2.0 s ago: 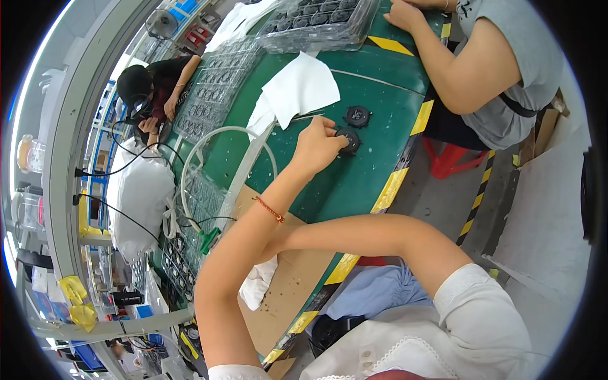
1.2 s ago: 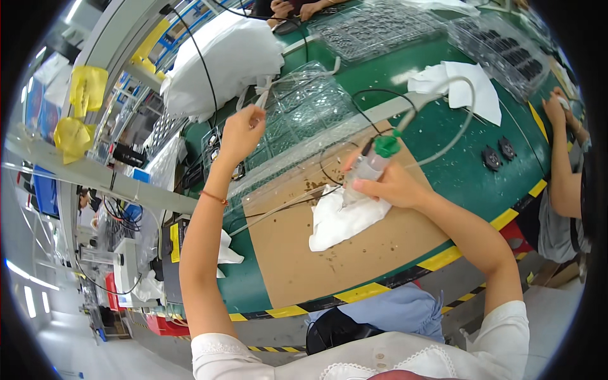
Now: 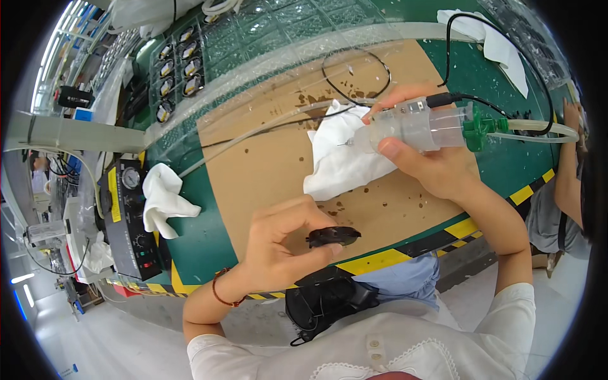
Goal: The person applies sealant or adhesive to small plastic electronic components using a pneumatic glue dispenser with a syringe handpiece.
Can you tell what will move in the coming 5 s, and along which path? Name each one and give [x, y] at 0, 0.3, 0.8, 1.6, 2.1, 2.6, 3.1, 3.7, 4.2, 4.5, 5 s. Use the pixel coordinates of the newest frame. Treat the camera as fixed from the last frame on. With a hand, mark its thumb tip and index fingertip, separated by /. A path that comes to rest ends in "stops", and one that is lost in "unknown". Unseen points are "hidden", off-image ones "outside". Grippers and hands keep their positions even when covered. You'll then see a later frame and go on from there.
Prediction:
clear syringe glue dispenser with green cap: [423, 128] [428, 134] [416, 174] [387, 193] [383, 197] [384, 198] [382, 197] [386, 194] [389, 192] stops
round black plastic watch case: [333, 237] [334, 222] stops
left hand: [334, 243]/[334, 229] [337, 234]/[335, 219] [337, 232]/[334, 213] stops
right hand: [387, 149]/[387, 106] [388, 152]/[392, 105] [414, 209]/[411, 123] [381, 243]/[379, 159] [379, 257]/[372, 169] [377, 259]/[372, 172] [380, 259]/[375, 166] [384, 253]/[378, 163] [387, 248]/[382, 160] [389, 246]/[385, 158] [386, 238]/[386, 158]

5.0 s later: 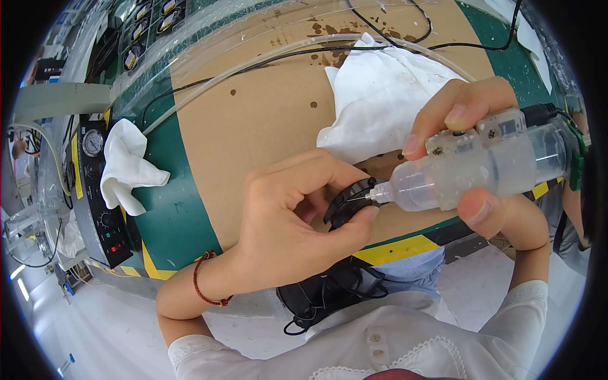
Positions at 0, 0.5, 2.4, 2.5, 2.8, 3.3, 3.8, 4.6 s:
clear syringe glue dispenser with green cap: [475, 168] [475, 164] [489, 160] [489, 160] [490, 159] [492, 158] [494, 155] [496, 151]
left hand: [362, 211]/[358, 195] [350, 216]/[354, 190] [358, 219]/[358, 188] stops
right hand: [460, 241]/[462, 117] [465, 234]/[463, 111] [480, 246]/[473, 108] [480, 251]/[477, 111] [483, 230]/[472, 104] [479, 218]/[464, 98] [484, 232]/[477, 105] [490, 226]/[480, 102]

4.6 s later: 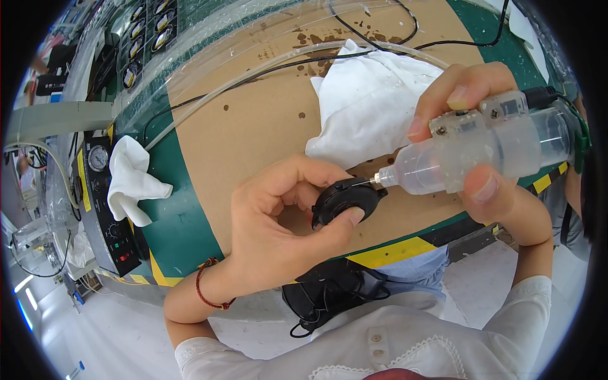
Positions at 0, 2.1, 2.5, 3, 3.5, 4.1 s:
clear syringe glue dispenser with green cap: [479, 151] hidden [480, 150] [476, 160] [472, 173] hidden
left hand: [353, 217]/[346, 187] [351, 214]/[341, 179] [350, 215]/[339, 179] [352, 217]/[346, 159] [354, 221]/[350, 178] [354, 220]/[348, 178]

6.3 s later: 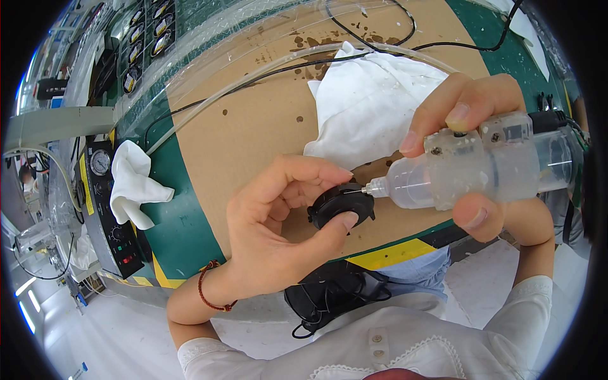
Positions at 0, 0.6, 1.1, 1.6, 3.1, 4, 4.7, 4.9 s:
right hand: [459, 263]/[465, 119] [456, 260]/[462, 121] [458, 258]/[461, 117] [448, 252]/[457, 120] [445, 250]/[463, 117] [452, 252]/[461, 120] [457, 251]/[464, 112] [450, 247]/[461, 115]

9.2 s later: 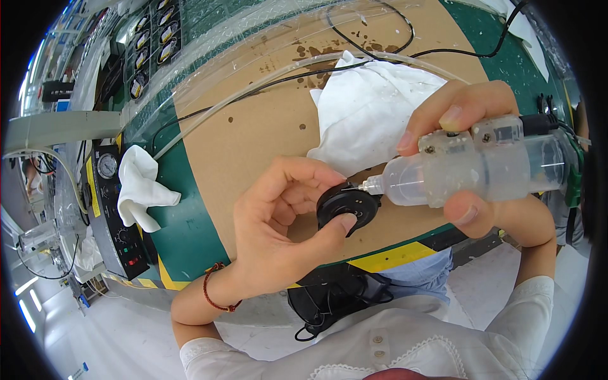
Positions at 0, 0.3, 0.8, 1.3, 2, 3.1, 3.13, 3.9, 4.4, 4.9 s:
right hand: [445, 243]/[459, 117] [443, 243]/[457, 120] [442, 241]/[454, 121] [440, 253]/[458, 120] [443, 254]/[460, 119] [441, 253]/[462, 127] [440, 254]/[461, 128] [443, 244]/[460, 123] [447, 239]/[469, 121] [438, 248]/[458, 133]

